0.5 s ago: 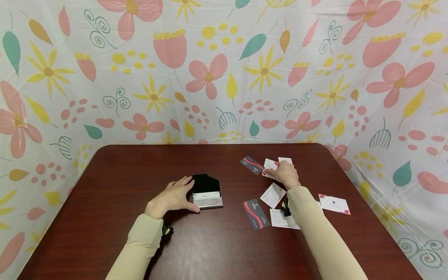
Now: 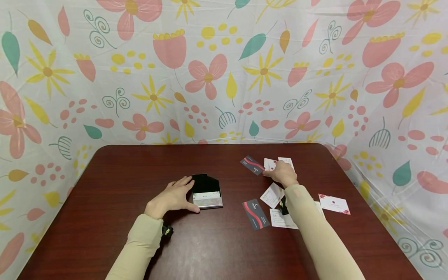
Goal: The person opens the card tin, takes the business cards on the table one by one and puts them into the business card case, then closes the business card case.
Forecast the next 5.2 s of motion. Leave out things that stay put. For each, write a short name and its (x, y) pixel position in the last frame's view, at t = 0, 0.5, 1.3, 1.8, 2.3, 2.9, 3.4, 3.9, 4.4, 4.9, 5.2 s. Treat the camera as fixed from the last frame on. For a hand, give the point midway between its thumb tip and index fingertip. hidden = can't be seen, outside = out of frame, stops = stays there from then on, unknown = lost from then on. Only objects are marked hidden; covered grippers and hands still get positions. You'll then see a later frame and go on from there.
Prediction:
white business card with pink flowers: (270, 167) (270, 167) (271, 168) (271, 168) (272, 169) (274, 165) (273, 163) (262, 166) (242, 171) (228, 176) (221, 176)
right hand: (277, 172) (281, 174) (282, 175) (282, 176) (288, 175) (288, 167) (287, 165) (277, 166) (257, 169) (242, 173) (234, 172)

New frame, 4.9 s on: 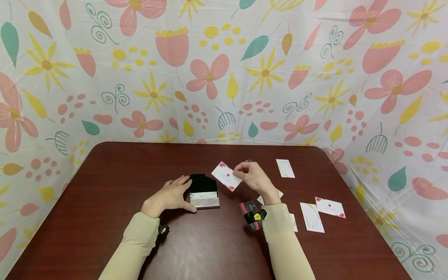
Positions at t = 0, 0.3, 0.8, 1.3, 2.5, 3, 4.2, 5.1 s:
white business card with pink flowers: (227, 177) (219, 177) (210, 176) (205, 181) (205, 192) (205, 194) stops
right hand: (241, 173) (233, 173) (224, 171) (219, 176) (214, 184) (214, 188) stops

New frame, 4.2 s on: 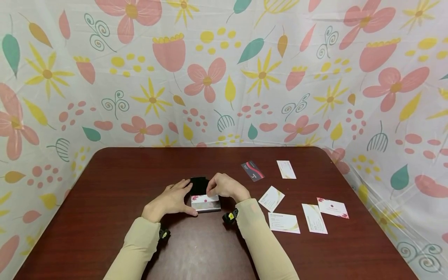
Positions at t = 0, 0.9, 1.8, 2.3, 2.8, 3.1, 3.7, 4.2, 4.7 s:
right hand: (215, 195) (214, 193) (225, 187) (244, 181) (263, 180) (275, 181) (294, 192) (321, 199) (334, 205)

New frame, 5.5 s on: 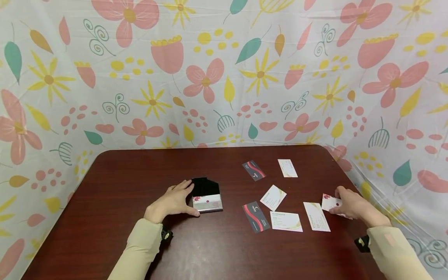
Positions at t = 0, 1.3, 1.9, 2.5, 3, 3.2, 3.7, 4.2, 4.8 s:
white business card with pink flowers: (335, 205) (332, 203) (317, 193) (284, 183) (252, 187) (243, 187) (226, 187) (212, 187) (205, 188)
right hand: (341, 205) (343, 196) (327, 187) (291, 176) (260, 181) (251, 182) (234, 182) (219, 180) (211, 182)

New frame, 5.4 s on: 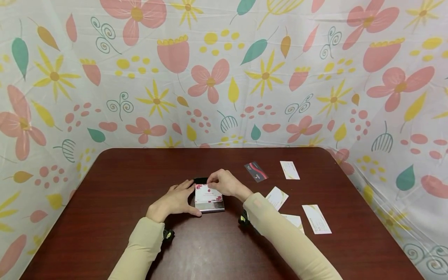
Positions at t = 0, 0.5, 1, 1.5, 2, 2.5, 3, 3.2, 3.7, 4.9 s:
right hand: (215, 186) (215, 191) (214, 195) (214, 196) (214, 197) (214, 197) (218, 191) (222, 190) (241, 187) (274, 189)

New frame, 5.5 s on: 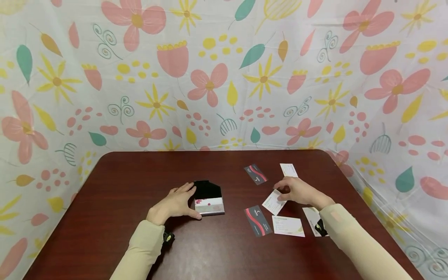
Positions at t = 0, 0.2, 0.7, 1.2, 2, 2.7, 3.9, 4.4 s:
white business card with gold corners: (274, 202) (275, 202) (274, 202) (277, 200) (278, 200) (265, 192) (228, 185) (219, 188)
right hand: (283, 194) (284, 197) (284, 198) (288, 199) (289, 195) (279, 188) (242, 180) (232, 183)

